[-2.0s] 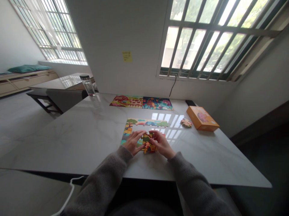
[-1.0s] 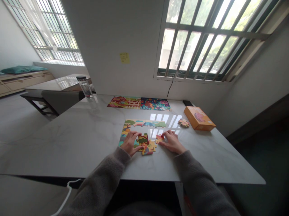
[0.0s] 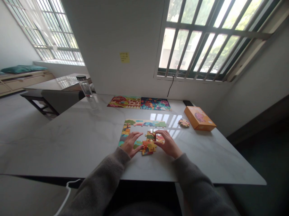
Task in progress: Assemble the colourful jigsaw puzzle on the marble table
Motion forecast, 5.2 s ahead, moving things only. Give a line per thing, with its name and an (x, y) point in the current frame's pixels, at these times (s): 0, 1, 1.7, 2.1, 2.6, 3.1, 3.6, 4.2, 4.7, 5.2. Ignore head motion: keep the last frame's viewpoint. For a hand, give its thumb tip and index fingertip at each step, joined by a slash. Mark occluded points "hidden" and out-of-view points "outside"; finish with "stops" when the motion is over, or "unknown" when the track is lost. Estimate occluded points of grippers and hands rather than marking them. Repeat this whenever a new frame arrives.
green and brown jigsaw piece: (151, 136) (162, 130) stops
red and yellow jigsaw piece: (160, 140) (160, 140) (160, 140) (160, 140) (160, 140) (161, 140) (161, 138) (153, 134) (151, 133) (152, 135)
left hand: (142, 144)/(143, 134) (150, 141)/(153, 139) (159, 131)/(163, 129) (159, 132)/(164, 130) (158, 131)/(162, 127) (158, 130)/(160, 127) (149, 136)/(152, 133) (151, 140)/(151, 130) (150, 138)/(150, 128) (151, 140)/(149, 131)
right hand: (155, 142)/(155, 134) (167, 133)/(165, 130) (167, 133)/(165, 130) (167, 133)/(165, 130) (166, 132)/(165, 129) (162, 144)/(163, 137) (162, 137)/(163, 135) (162, 130)/(162, 129) (171, 130)/(168, 129) (157, 139)/(155, 133)

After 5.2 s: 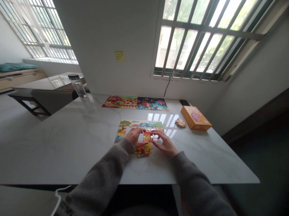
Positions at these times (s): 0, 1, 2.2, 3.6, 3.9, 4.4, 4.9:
red and yellow jigsaw piece: (148, 137) (157, 138) (159, 138) hidden hidden hidden hidden
orange, green and brown jigsaw piece: hidden (141, 146) (141, 145) (137, 132) (137, 132) (143, 135) (146, 138)
left hand: (147, 141)/(145, 132) (136, 134)/(137, 133) (142, 148)/(142, 141) (138, 136)/(136, 124) (139, 136)/(137, 124) (143, 140)/(142, 130) (144, 143)/(142, 133)
right hand: (153, 141)/(151, 135) (161, 142)/(161, 133) (163, 143)/(162, 135) (144, 138)/(144, 132) (144, 133)/(143, 136) (147, 131)/(151, 137) (150, 144)/(148, 135)

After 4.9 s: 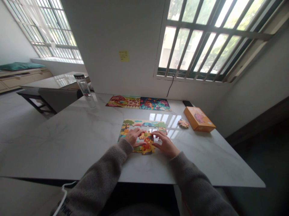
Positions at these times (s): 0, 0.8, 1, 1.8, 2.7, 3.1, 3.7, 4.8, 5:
red and yellow jigsaw piece: hidden hidden hidden (142, 134) (143, 134) (143, 135) (144, 135) (166, 144) (166, 148)
orange, green and brown jigsaw piece: (149, 137) (163, 137) stops
left hand: (146, 142)/(145, 132) (150, 141)/(153, 139) (159, 142)/(161, 139) (163, 143)/(165, 139) (155, 136)/(157, 132) (141, 139)/(143, 131) (142, 138)/(142, 132) (152, 142)/(155, 136) (152, 142)/(154, 139)
right hand: (153, 143)/(151, 134) (169, 143)/(166, 136) (168, 143)/(165, 136) (168, 142)/(164, 136) (168, 140)/(166, 135) (168, 139)/(167, 132) (169, 139)/(168, 129) (168, 148)/(166, 139) (169, 153)/(167, 144)

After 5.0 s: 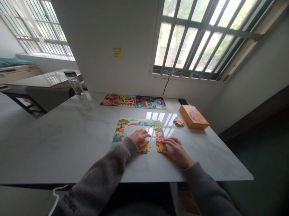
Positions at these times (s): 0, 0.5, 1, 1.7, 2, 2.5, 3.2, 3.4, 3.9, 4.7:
red and yellow jigsaw piece: (161, 146) (161, 147) (162, 147) (162, 145) (152, 133) (149, 133) (144, 133) (142, 133) (142, 133) (144, 135)
orange and yellow corner jigsaw piece: (143, 150) hidden hidden (142, 146) (142, 146) (143, 138) (152, 143) (162, 143) (162, 146) (161, 145)
left hand: (148, 141)/(150, 138) (154, 147)/(158, 142) (150, 145)/(152, 139) (141, 155)/(140, 142) (141, 154)/(139, 143) (142, 145)/(141, 136) (149, 149)/(150, 138) (147, 145)/(149, 138) (156, 150)/(159, 144) (145, 138)/(148, 134)
right hand: (164, 151)/(162, 143) (165, 152)/(163, 144) (165, 152)/(163, 142) (166, 143)/(165, 141) (155, 132)/(155, 130) (154, 132)/(150, 130) (155, 149)/(155, 140) (165, 148)/(164, 138) (166, 151)/(163, 144) (166, 151)/(163, 144)

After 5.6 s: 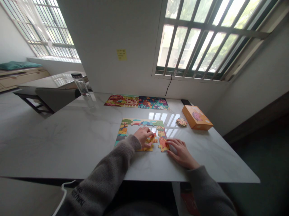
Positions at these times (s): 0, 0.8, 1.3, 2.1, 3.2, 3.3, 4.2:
red and yellow jigsaw piece: (153, 139) (154, 146) (156, 146) hidden (154, 146) stops
left hand: (150, 144)/(152, 137) (154, 151)/(156, 146) (157, 151)/(157, 148) (157, 151)/(157, 146) (145, 145)/(147, 141) (135, 140)/(137, 137) (117, 146)/(118, 142)
right hand: (169, 151)/(165, 144) (168, 151)/(165, 144) (168, 151)/(165, 143) (161, 155)/(157, 151) stops

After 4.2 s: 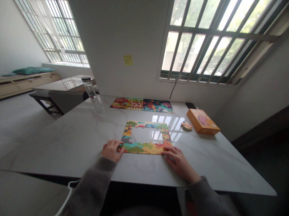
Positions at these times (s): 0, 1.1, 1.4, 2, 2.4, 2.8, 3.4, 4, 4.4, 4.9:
small stack of jigsaw pieces: (186, 126) (185, 125) (184, 126) (154, 131) (148, 134) (147, 134) (141, 130) (146, 132) stops
left hand: (122, 147)/(123, 144) (123, 146)/(123, 140) (125, 146)/(126, 142) (146, 137)/(147, 128) (150, 138)/(148, 124) (147, 134)/(146, 128) (142, 129)/(140, 125) (146, 132)/(144, 127) (149, 141)/(149, 129) (149, 137)/(146, 127)
right hand: (167, 157)/(162, 154) (186, 125)/(186, 123) (181, 127)/(185, 122) (154, 131)/(155, 126) (152, 131)/(151, 132) (153, 130)/(154, 133) (156, 132)/(152, 129) (151, 133)/(149, 125) (151, 132)/(151, 128) (151, 135)/(151, 127)

